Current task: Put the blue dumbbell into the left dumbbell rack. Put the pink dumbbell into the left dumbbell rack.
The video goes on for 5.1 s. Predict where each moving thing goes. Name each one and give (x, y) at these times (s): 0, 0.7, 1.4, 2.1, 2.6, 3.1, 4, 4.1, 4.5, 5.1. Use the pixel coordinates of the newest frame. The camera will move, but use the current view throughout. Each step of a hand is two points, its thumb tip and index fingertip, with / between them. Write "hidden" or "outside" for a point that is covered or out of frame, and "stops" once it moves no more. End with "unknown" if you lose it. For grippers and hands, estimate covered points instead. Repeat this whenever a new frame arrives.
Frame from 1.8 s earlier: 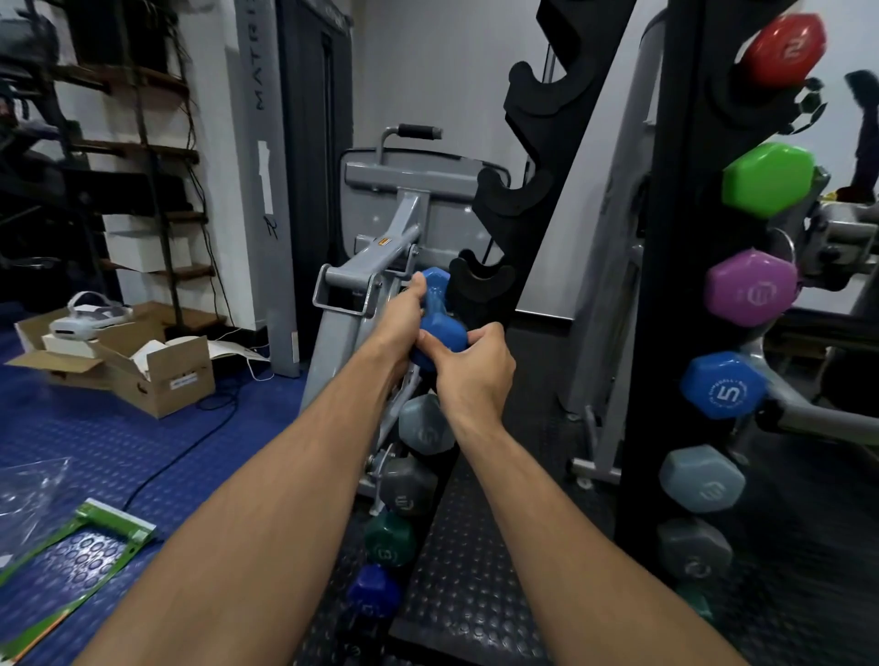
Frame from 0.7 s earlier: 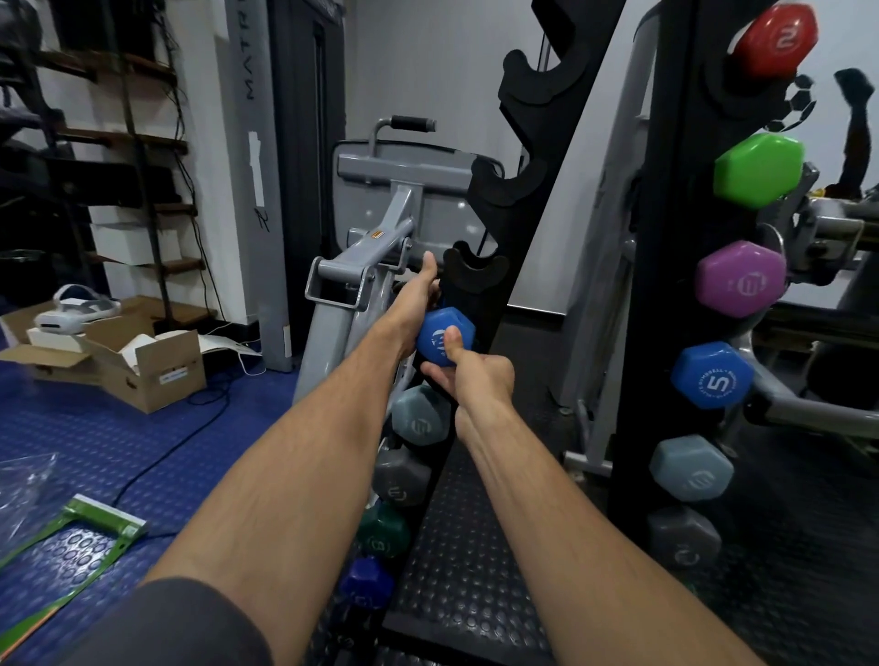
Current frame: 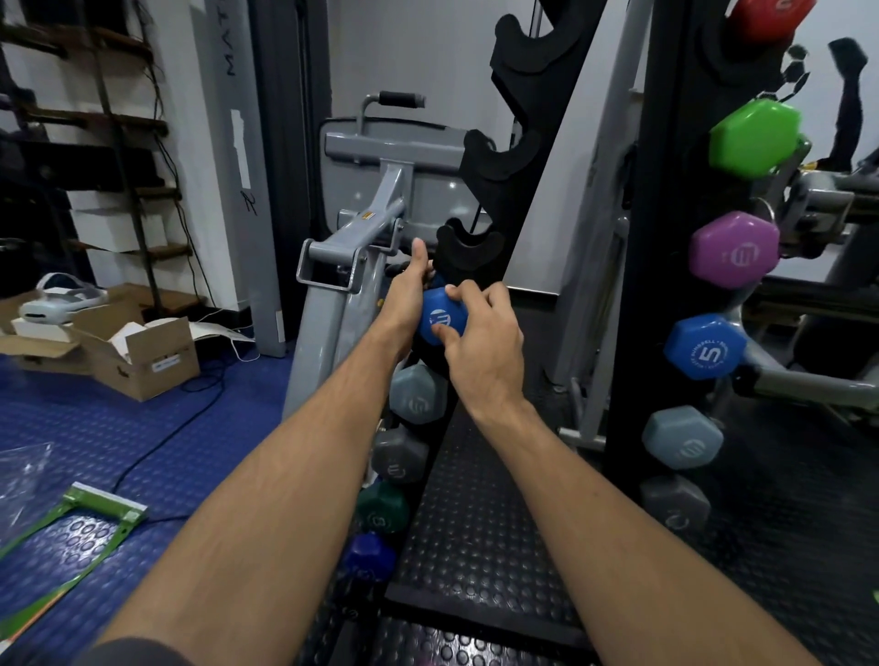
pink dumbbell: hidden outside outside outside outside (406, 587) (377, 285) (383, 243) (449, 196) (454, 214)
left hand: (425, 241)/(462, 278) (423, 493)/(416, 477) outside outside outside (382, 598)/(377, 596) (324, 272)/(327, 283) (338, 226)/(342, 235) (428, 149)/(455, 172) (445, 150)/(467, 199)
right hand: (439, 322)/(451, 293) (468, 518)/(472, 492) (432, 660)/(436, 649) outside outside/(425, 620) (430, 596)/(427, 538) (405, 331)/(430, 255) (403, 294)/(436, 234) (448, 224)/(472, 226) (455, 202)/(480, 223)

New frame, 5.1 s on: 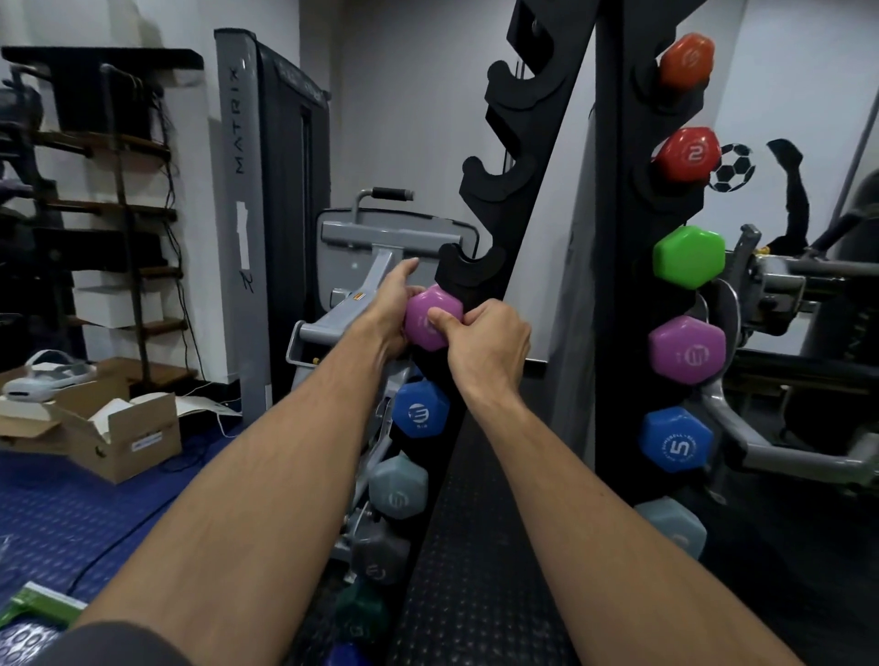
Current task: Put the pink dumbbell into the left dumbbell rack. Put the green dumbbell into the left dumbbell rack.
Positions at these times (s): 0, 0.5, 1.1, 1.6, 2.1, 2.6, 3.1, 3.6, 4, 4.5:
bright green dumbbell: outside outside outside outside outside outside outside outside outside (376, 647)
left hand: (423, 260)/(444, 300) (419, 262)/(441, 299) (420, 269)/(452, 304) (417, 294)/(430, 306) (436, 483)/(429, 464) outside outside outside outside (363, 640)/(357, 634)
right hand: (431, 307)/(455, 323) (434, 314)/(460, 323) (450, 333)/(468, 321) (469, 364)/(470, 319) (459, 519)/(477, 468) outside outside outside outside outside/(401, 599)

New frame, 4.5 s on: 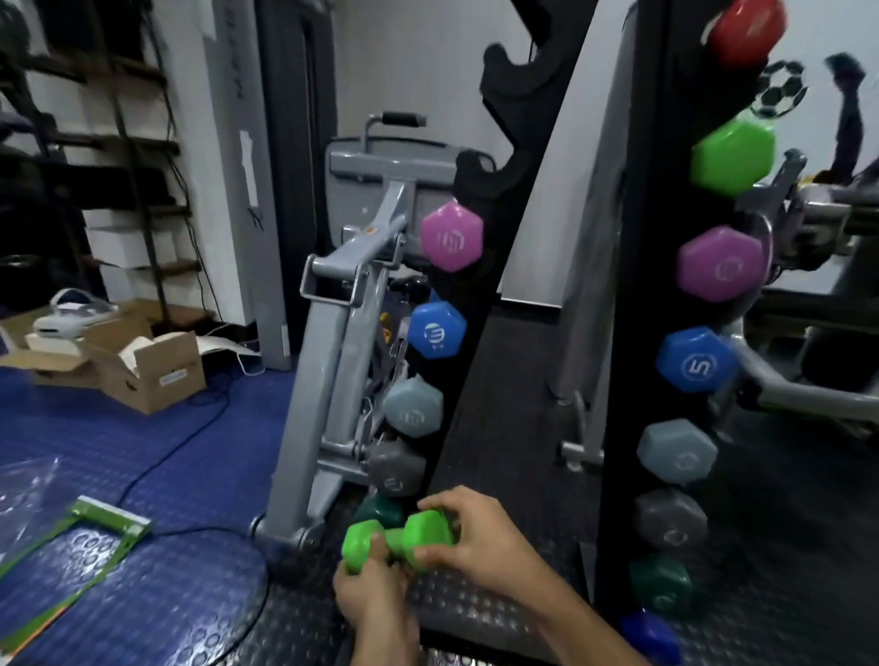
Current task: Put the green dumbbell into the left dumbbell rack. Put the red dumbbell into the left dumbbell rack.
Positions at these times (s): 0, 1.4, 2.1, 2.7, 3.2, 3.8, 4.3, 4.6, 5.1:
bright green dumbbell: (396, 541) (478, 144) stops
red dumbbell: outside outside outside outside outside outside outside outside (426, 650)
left hand: (383, 539)/(377, 535) (464, 86)/(471, 118) (461, 75)/(475, 108) (466, 138)/(464, 124) (461, 426)/(465, 414) outside outside outside (413, 658)/outside
right hand: (411, 559)/(418, 504) (476, 135)/(504, 147) (490, 156)/(511, 139) (501, 208)/(521, 170) (493, 417)/(500, 396) outside/(461, 662) outside outside (443, 644)/(439, 609)

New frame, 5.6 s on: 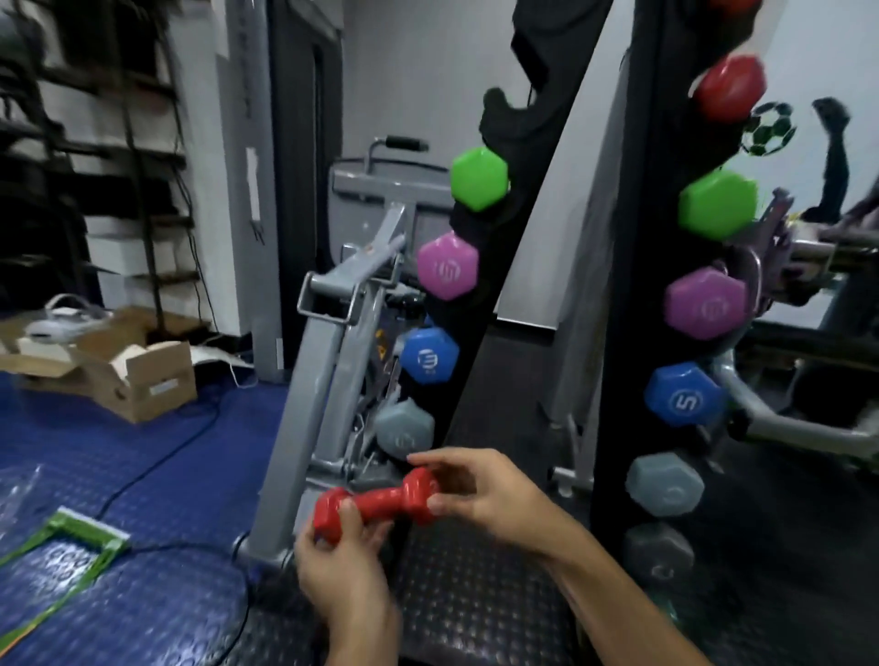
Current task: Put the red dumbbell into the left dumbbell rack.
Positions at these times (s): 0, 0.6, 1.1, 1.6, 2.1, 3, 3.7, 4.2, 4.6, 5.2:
red dumbbell: (376, 504) (407, 134) (515, 26) (525, 55) (529, 61) (525, 49) (524, 57) (519, 62) (527, 50) hidden
left hand: (348, 501)/(340, 501) (386, 160)/(386, 146) outside/(521, 49) (509, 12)/(538, 70) outside/(533, 69) (547, 69)/(526, 73) (524, 67)/(526, 80) (515, 82)/(521, 79) (531, 71)/(508, 57) (524, 374)/(501, 340)
right hand: (421, 503)/(409, 457) (438, 197)/(449, 150) (497, 40)/(526, 60) (515, 67)/(540, 82) (532, 114)/(549, 56) (552, 170)/(543, 94) (550, 175)/(545, 80) (539, 184)/(534, 95) (541, 187)/(539, 96) (511, 401)/(536, 354)

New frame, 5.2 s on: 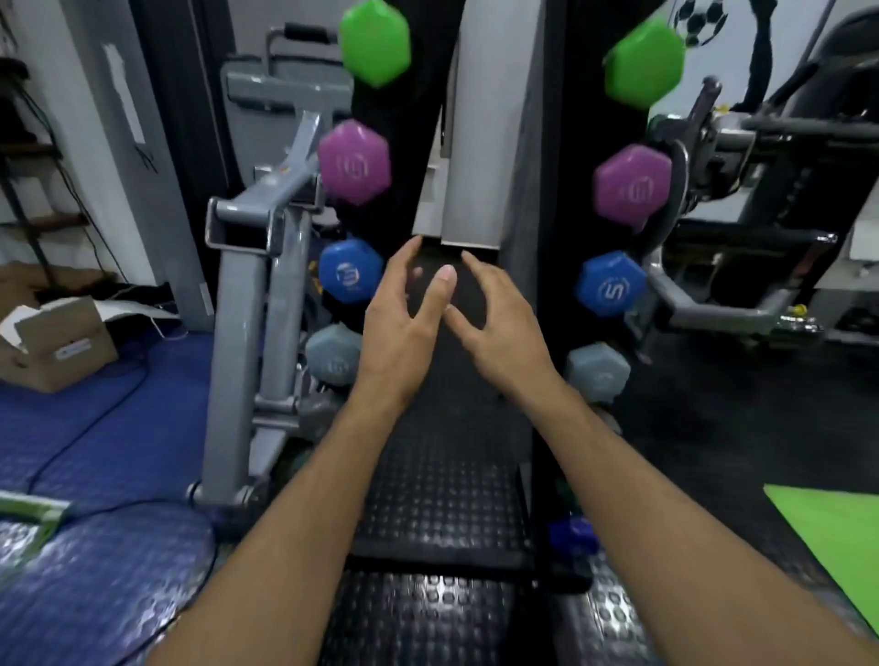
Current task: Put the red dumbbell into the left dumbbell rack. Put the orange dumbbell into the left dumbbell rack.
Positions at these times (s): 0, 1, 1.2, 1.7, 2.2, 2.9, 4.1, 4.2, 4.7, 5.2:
orange dumbbell: hidden outside outside outside (403, 567) (331, 277) outside outside outside outside
left hand: (449, 273)/(425, 242) outside outside (416, 641)/outside (380, 558)/(398, 576) (301, 245)/(281, 256) outside outside outside outside
right hand: (441, 307)/(465, 255) outside outside outside/(473, 657) (414, 579)/(413, 542) (371, 311)/(365, 266) outside outside outside outside

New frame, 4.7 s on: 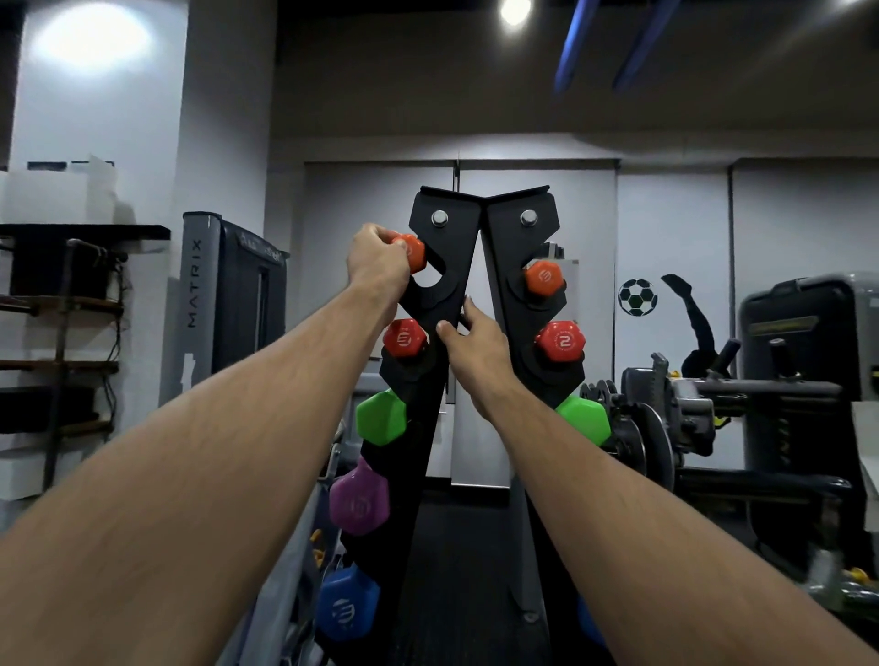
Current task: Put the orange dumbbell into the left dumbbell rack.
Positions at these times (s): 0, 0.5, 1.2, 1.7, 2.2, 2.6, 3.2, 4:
orange dumbbell: (408, 253) (421, 271) (424, 268) (427, 268) (426, 270) (429, 267) (426, 267) (422, 270)
left hand: (396, 244)/(397, 235) (411, 257)/(415, 253) (430, 253)/(435, 267) (438, 254)/(444, 280) (428, 258)/(432, 273) (430, 257)/(433, 269) (423, 260)/(431, 267) (434, 269)/(403, 257)
right hand: (440, 321)/(455, 295) (447, 324)/(453, 292) (447, 326)/(459, 290) (443, 327)/(459, 297) (448, 325)/(458, 295) (446, 330)/(456, 297) (447, 330)/(457, 294) (445, 326)/(473, 287)

